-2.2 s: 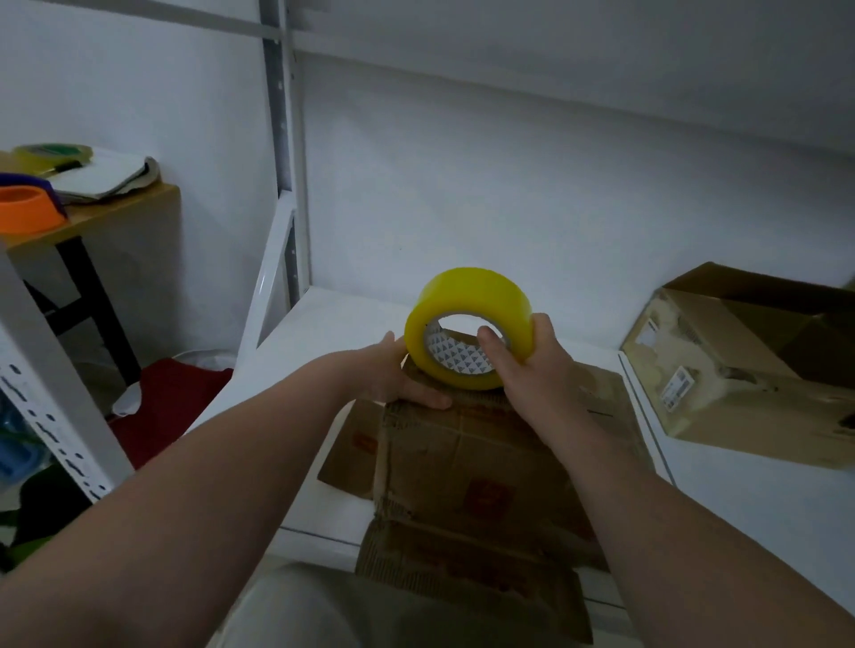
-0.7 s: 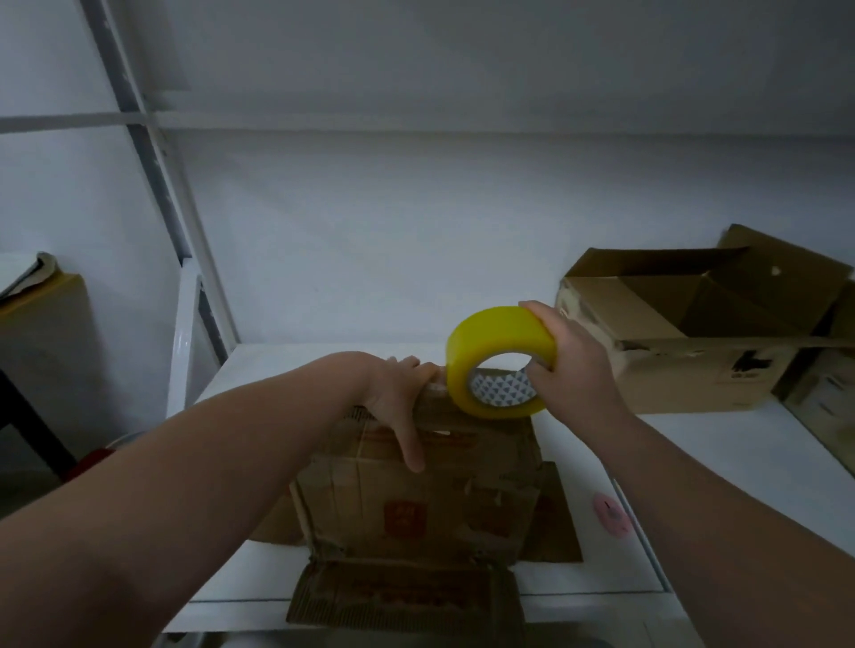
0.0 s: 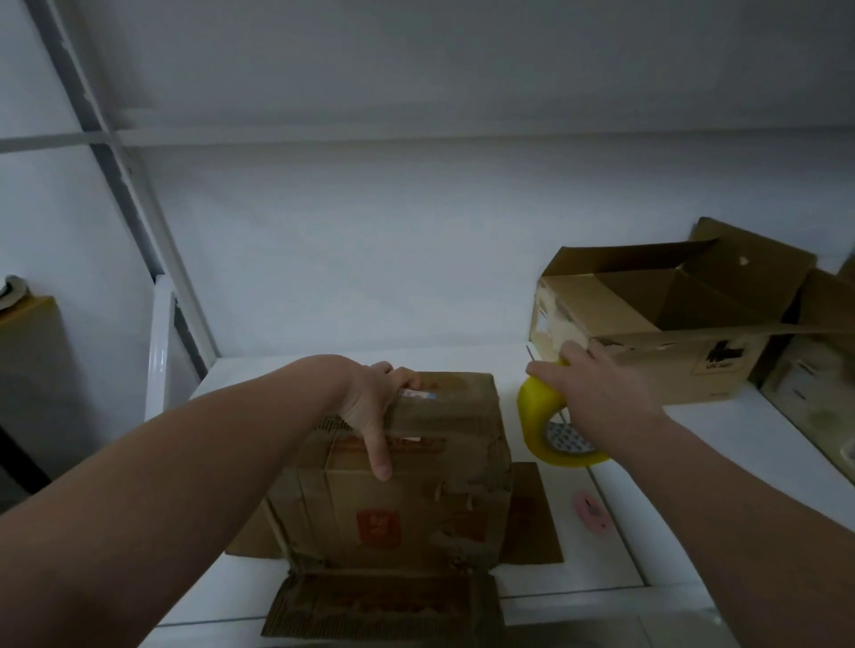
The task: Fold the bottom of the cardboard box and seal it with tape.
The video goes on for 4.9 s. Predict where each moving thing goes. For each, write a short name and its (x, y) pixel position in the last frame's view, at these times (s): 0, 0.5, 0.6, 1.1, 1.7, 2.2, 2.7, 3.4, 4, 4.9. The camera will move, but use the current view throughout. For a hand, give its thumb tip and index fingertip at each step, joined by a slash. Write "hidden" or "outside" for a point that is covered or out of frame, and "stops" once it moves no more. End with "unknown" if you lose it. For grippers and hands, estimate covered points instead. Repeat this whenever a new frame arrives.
brown cardboard box with red logo: (395, 481) (392, 478) (395, 472) (391, 475) (385, 466) (372, 431) (396, 420) (388, 416) stops
yellow tape roll: (564, 420) (537, 448) (539, 446) (536, 457) (552, 467) (457, 535) (347, 540) (363, 537) (352, 565) (375, 552)
left hand: (386, 476)/(422, 387) (389, 471)/(417, 379) (391, 469)/(395, 369) (398, 425)/(315, 381) (547, 463)/(471, 391) (388, 465)/(431, 414) (337, 425)/(346, 396) (373, 458)/(375, 452) (385, 492)/(384, 503) (394, 493)/(400, 497)
right hand: (575, 405)/(528, 359) (528, 430)/(508, 388) (528, 430)/(509, 389) (529, 446)/(513, 397) (538, 464)/(529, 408) (435, 516)/(444, 461) (304, 523)/(359, 485) (354, 432)/(352, 386) (357, 445)/(358, 383) (380, 464)/(362, 378)

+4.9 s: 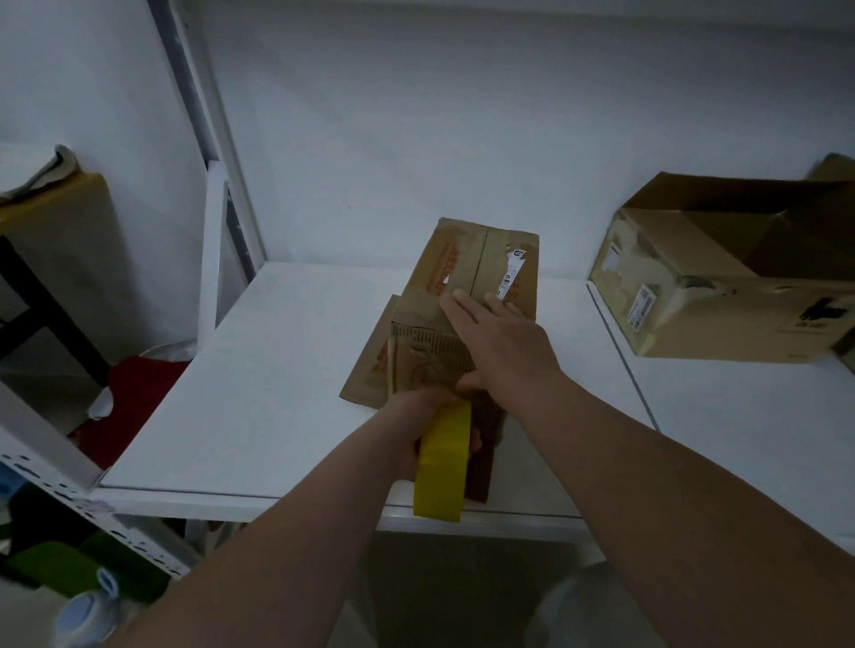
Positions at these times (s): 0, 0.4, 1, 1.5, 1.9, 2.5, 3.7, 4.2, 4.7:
brown cardboard box with red logo: (462, 327) (479, 321) (479, 321) (479, 321) (479, 321) (479, 321) (479, 319) (476, 318) (471, 347)
yellow tape roll: (442, 458) (486, 450) (483, 447) (476, 444) (473, 447) (473, 446) (454, 462) (450, 410) (527, 299)
small pink cutter: hidden hidden hidden (515, 379) (478, 372) (495, 377) (487, 301) (512, 297) (626, 277)
left hand: (466, 405)/(468, 410) (496, 391)/(494, 397) (493, 392)/(484, 392) (488, 383)/(493, 388) (481, 387)/(491, 394) (484, 388)/(494, 397) (483, 392)/(477, 389) (447, 335)/(452, 334) (468, 304)/(467, 306)
right hand: (452, 376)/(442, 286) (612, 386)/(600, 384) (604, 445)/(588, 440) (502, 372)/(492, 364) (487, 386)/(501, 392) (523, 407)/(525, 402) (478, 400)/(487, 322) (504, 335)/(489, 289) (526, 330)/(571, 287)

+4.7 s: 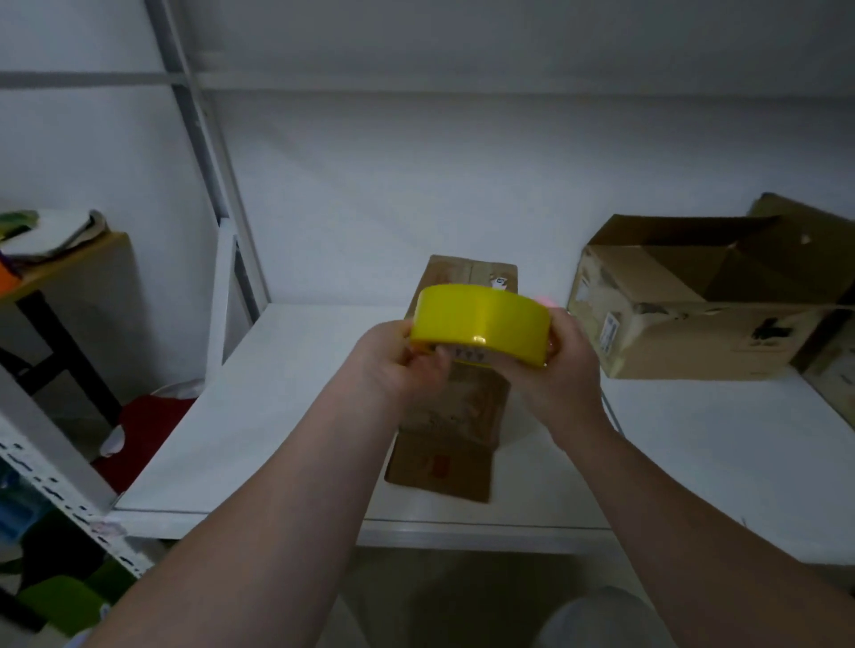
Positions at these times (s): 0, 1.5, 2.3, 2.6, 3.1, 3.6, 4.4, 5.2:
brown cardboard box with red logo: (457, 374) (457, 374) (457, 374) (457, 374) (449, 369) (454, 365) (458, 359) (437, 340)
yellow tape roll: (481, 326) (471, 311) (466, 316) (467, 314) (466, 315) (502, 307) (574, 379) (502, 401)
small pink cutter: (546, 305) (516, 247) (513, 253) (514, 253) (514, 253) (552, 246) (592, 315) (530, 336)
left hand: (434, 332)/(432, 333) (376, 330)/(376, 359) (388, 359)/(381, 377) (369, 364)/(381, 370) (414, 361)/(405, 322) (433, 373)/(429, 326) (442, 387)/(443, 326) (460, 360)/(476, 338)
right hand: (479, 352)/(516, 315) (499, 296)/(504, 244) (493, 301)/(502, 249) (494, 300)/(503, 250) (495, 299)/(506, 247) (532, 296)/(528, 247) (591, 359)/(577, 314) (503, 385)/(519, 344)

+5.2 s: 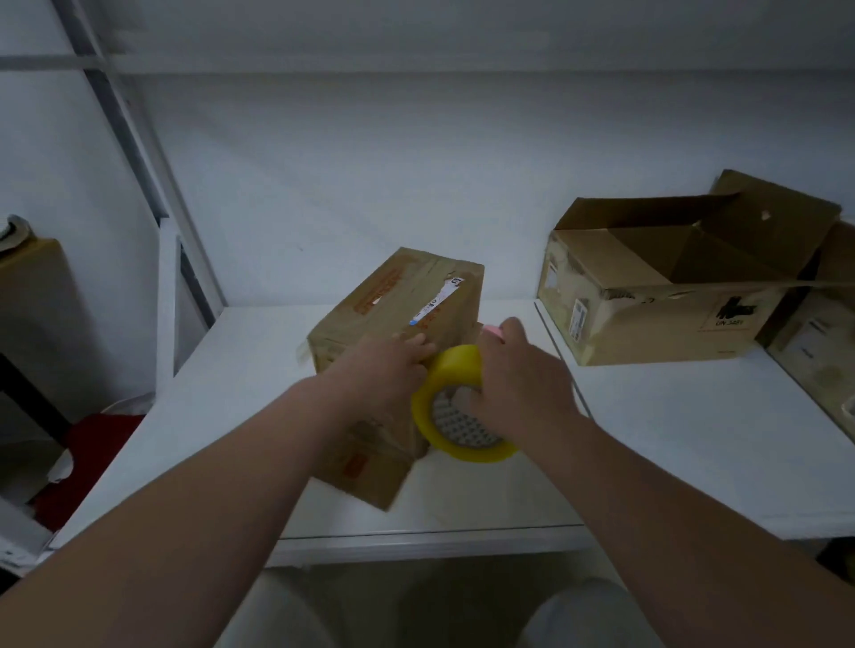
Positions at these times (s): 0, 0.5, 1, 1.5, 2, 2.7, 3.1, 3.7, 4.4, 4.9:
brown cardboard box with red logo: (398, 341) (386, 343) (387, 348) (388, 342) (394, 343) (394, 343) (442, 355) stops
yellow tape roll: (466, 404) (404, 439) (414, 487) (395, 479) (396, 479) (340, 480) (352, 470) stops
small pink cutter: (493, 333) hidden hidden hidden hidden (421, 339) (367, 326) (365, 322) (370, 324) (362, 401)
left hand: (420, 363)/(438, 337) (386, 360)/(398, 329) (390, 351)/(399, 321) (386, 362)/(391, 326) (382, 404)/(313, 391) (362, 416)/(359, 403) (365, 408)/(355, 404) (373, 412)/(360, 410) (358, 412)/(360, 409) (360, 406)/(354, 407)
right hand: (467, 386)/(482, 341) (390, 372)/(401, 398) (399, 395)/(407, 424) (382, 395)/(398, 422) (381, 398)/(392, 423) (393, 363)/(413, 375) (341, 381)/(347, 325) (338, 380)/(349, 331) (375, 337)/(360, 339) (347, 394)/(363, 398)

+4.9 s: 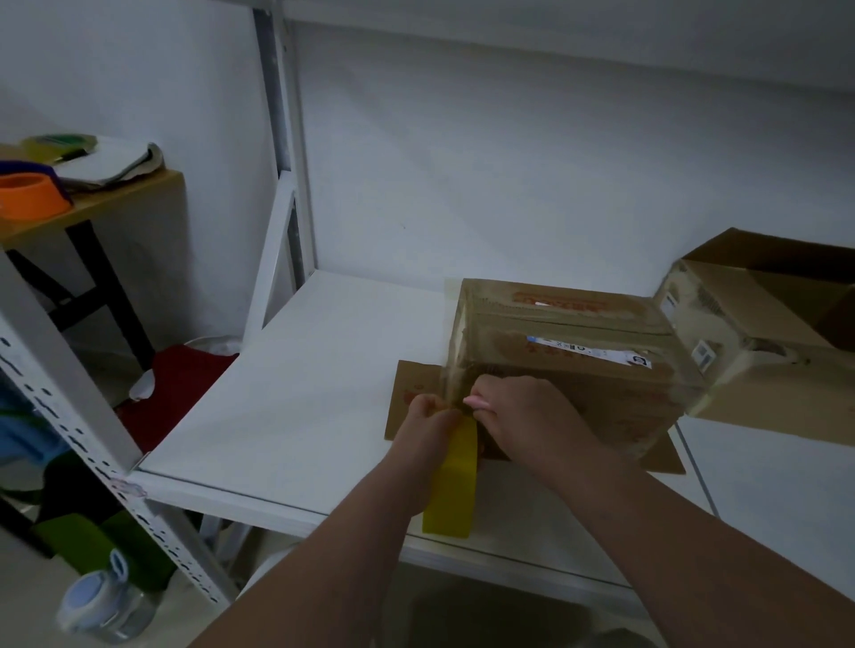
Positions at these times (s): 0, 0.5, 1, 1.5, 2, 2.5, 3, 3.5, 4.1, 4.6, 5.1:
yellow tape roll: (452, 474) (450, 475) (452, 474) (453, 474) (451, 474) (444, 486) (460, 508) (488, 517) (495, 516) (493, 519) (491, 524)
small pink cutter: (476, 402) (459, 399) (470, 402) (488, 406) (490, 322) (481, 326) (519, 402) hidden hidden hidden (523, 447)
left hand: (466, 406)/(457, 405) (463, 407)/(461, 411) (467, 401)/(463, 410) (459, 404)/(462, 406) (461, 406)/(462, 407) (461, 417)/(458, 420) (454, 425)/(460, 439) (463, 427)/(471, 438) (478, 442)/(459, 400) (468, 432)/(470, 417) (482, 452)/(478, 425)
right hand: (463, 391)/(475, 399) (475, 421)/(473, 410) (470, 418)/(483, 414) (496, 419)/(508, 418) (463, 363)/(470, 327) (462, 396)/(475, 345) (492, 430)/(493, 410) (492, 433)/(486, 448) (492, 437)/(503, 456) (485, 445)/(501, 461) (488, 460)/(504, 472)

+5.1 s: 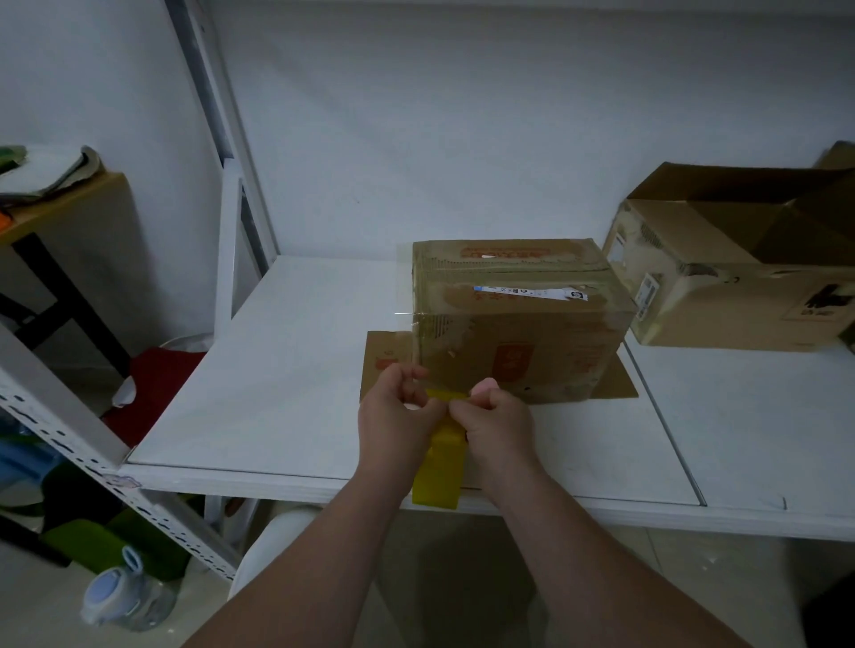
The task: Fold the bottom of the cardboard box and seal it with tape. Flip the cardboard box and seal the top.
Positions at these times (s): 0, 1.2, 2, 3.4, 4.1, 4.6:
yellow tape roll: (441, 450) (260, 402) (272, 399) (272, 399) (272, 399) hidden
small pink cutter: (484, 390) (362, 424) stops
left hand: (440, 397)/(432, 373) (321, 398)/(329, 381) (349, 366)/(366, 359) (447, 333)/(485, 286) (482, 324)/(490, 284) (505, 297)/(486, 321)
right hand: (448, 404)/(462, 412) (351, 361)/(348, 357) (406, 325)/(418, 278) (555, 322)/(540, 313) (545, 327)/(530, 308) (557, 273)/(551, 309)

